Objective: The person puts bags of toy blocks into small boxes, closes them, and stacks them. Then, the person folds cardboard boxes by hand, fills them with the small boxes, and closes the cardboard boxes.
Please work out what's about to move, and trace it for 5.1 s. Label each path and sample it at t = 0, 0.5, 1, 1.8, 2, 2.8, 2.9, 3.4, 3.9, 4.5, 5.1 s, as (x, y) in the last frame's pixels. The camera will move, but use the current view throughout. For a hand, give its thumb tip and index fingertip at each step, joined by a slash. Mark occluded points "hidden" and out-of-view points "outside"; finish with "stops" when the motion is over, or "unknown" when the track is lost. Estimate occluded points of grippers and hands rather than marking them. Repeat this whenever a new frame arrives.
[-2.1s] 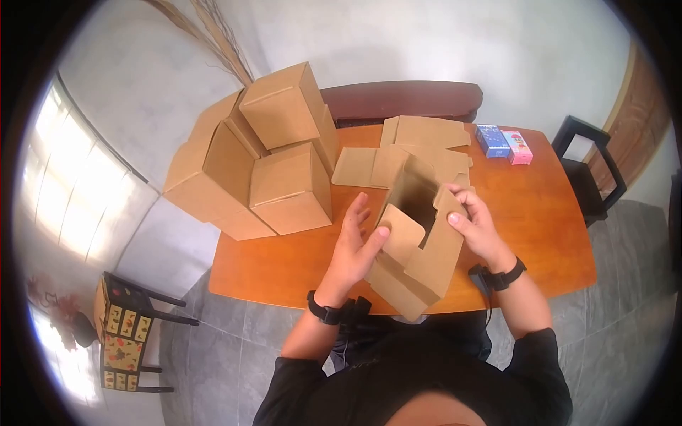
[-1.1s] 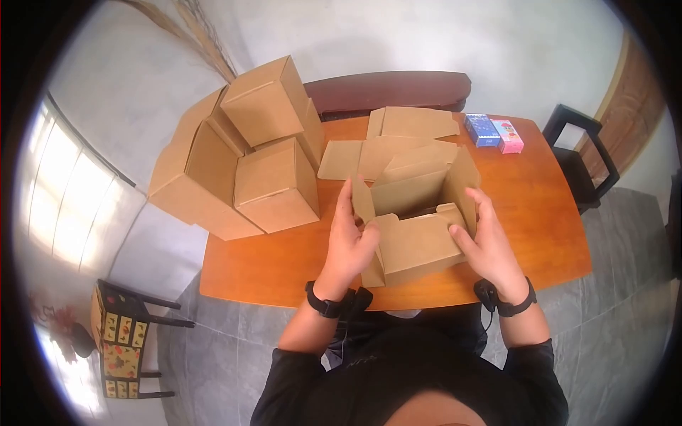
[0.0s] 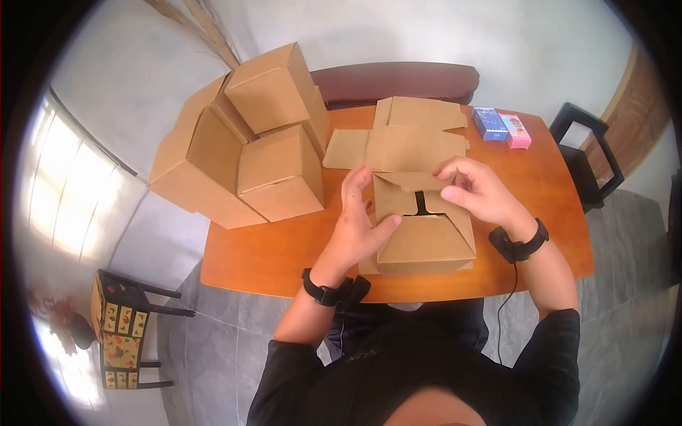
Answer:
brown cardboard box: (422, 224) (420, 223) (423, 245) (418, 219) (420, 214) (416, 218) (417, 218) (416, 221) (418, 231) (417, 203) (416, 202)
left hand: (393, 214)/(383, 177) (389, 214)/(377, 177) (397, 250)/(378, 205) (387, 245)/(371, 231) (381, 238)/(372, 217) (359, 219)/(367, 201) (366, 221)/(368, 204) (390, 249)/(377, 209) (361, 251)/(361, 211) (366, 233)/(347, 198) (378, 192)/(371, 157)
right hand: (443, 193)/(446, 174) (432, 213)/(425, 177) (450, 229)/(460, 201) (448, 264)/(453, 245) (459, 228)/(458, 196) (447, 243)/(464, 181) (445, 242)/(466, 180) (442, 228)/(462, 185) (472, 238)/(471, 198) (475, 216)/(492, 176) (472, 204)/(463, 189)

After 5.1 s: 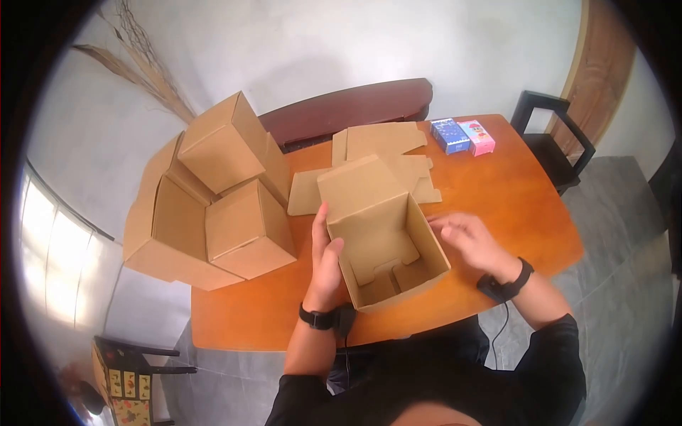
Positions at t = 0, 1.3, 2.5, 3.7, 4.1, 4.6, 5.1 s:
brown cardboard box: (384, 243) (385, 268) (392, 257) (224, 197) (209, 200) stops
brown cardboard box: (378, 149) (378, 149) (378, 149) (378, 149) (378, 149) (374, 171) (402, 158)
small blue toy box: (450, 135) (373, 236) hidden hidden hidden hidden hidden
left hand: (342, 242)/(330, 205) (340, 237)/(333, 209) (335, 262)/(341, 240) (225, 270)/(197, 250) (245, 276)/(224, 274) (346, 193)/(324, 184) (339, 196)/(343, 186)
right hand: (442, 233)/(430, 218) (380, 260)/(373, 208) (428, 296)/(412, 252) (263, 253)/(262, 188) (354, 208)/(369, 179) (451, 187)/(444, 184) (471, 178)/(467, 176)

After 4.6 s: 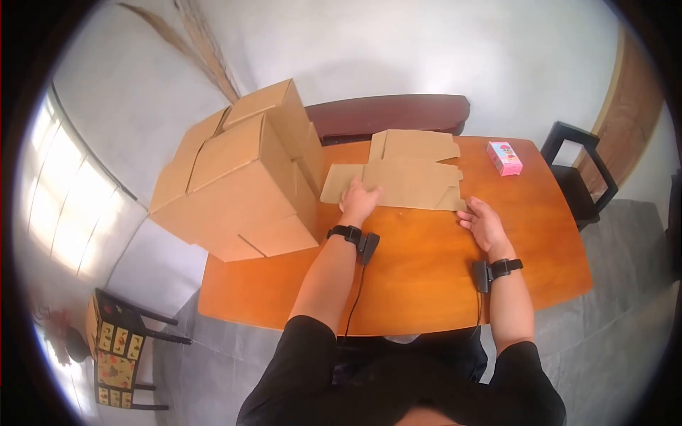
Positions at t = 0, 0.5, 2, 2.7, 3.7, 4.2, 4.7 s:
brown cardboard box: (407, 173) (438, 163) (410, 234) (409, 239) (410, 251) (419, 252) (421, 244)
left hand: (377, 190)/(358, 179) (371, 190)/(376, 182) (358, 232)/(341, 199) (374, 270)/(380, 227) (385, 274)/(385, 249) (388, 274)/(386, 251) (358, 244)/(375, 233)
right hand: (476, 199)/(470, 197) (496, 193)/(493, 192) (462, 241)/(470, 243) (444, 229)/(444, 184) (427, 246)/(416, 212) (429, 243)/(396, 212) (455, 187)/(438, 216)

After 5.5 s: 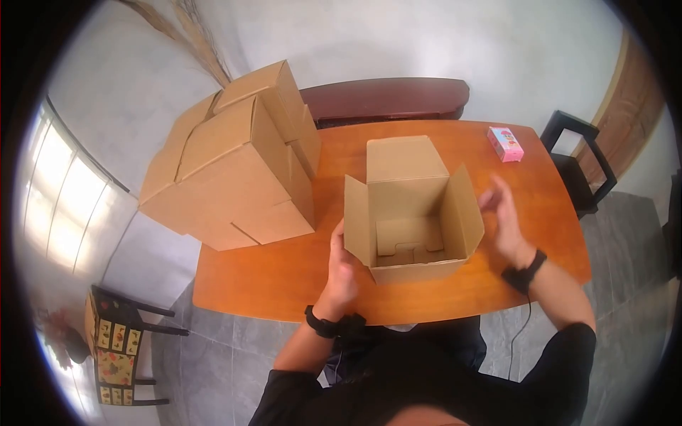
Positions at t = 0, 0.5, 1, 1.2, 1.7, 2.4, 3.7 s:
brown cardboard box: (411, 218) (416, 221) (417, 223) (416, 233) (411, 224) (417, 231) (375, 174)
small pink toy box: (505, 144) (503, 143) (437, 140) (406, 196) (413, 245) hidden hidden
left hand: (353, 264)/(353, 216) (347, 226)/(362, 226) (354, 228)/(364, 225) (354, 229)/(365, 226) (369, 217)/(364, 192) (389, 273)/(388, 225) (352, 207)/(347, 197)
right hand: (491, 214)/(491, 178) (498, 156)/(515, 143) (467, 175)/(466, 111) (442, 232)/(418, 163) (444, 214)/(451, 174) (454, 277)/(437, 216) (391, 211)/(394, 180)

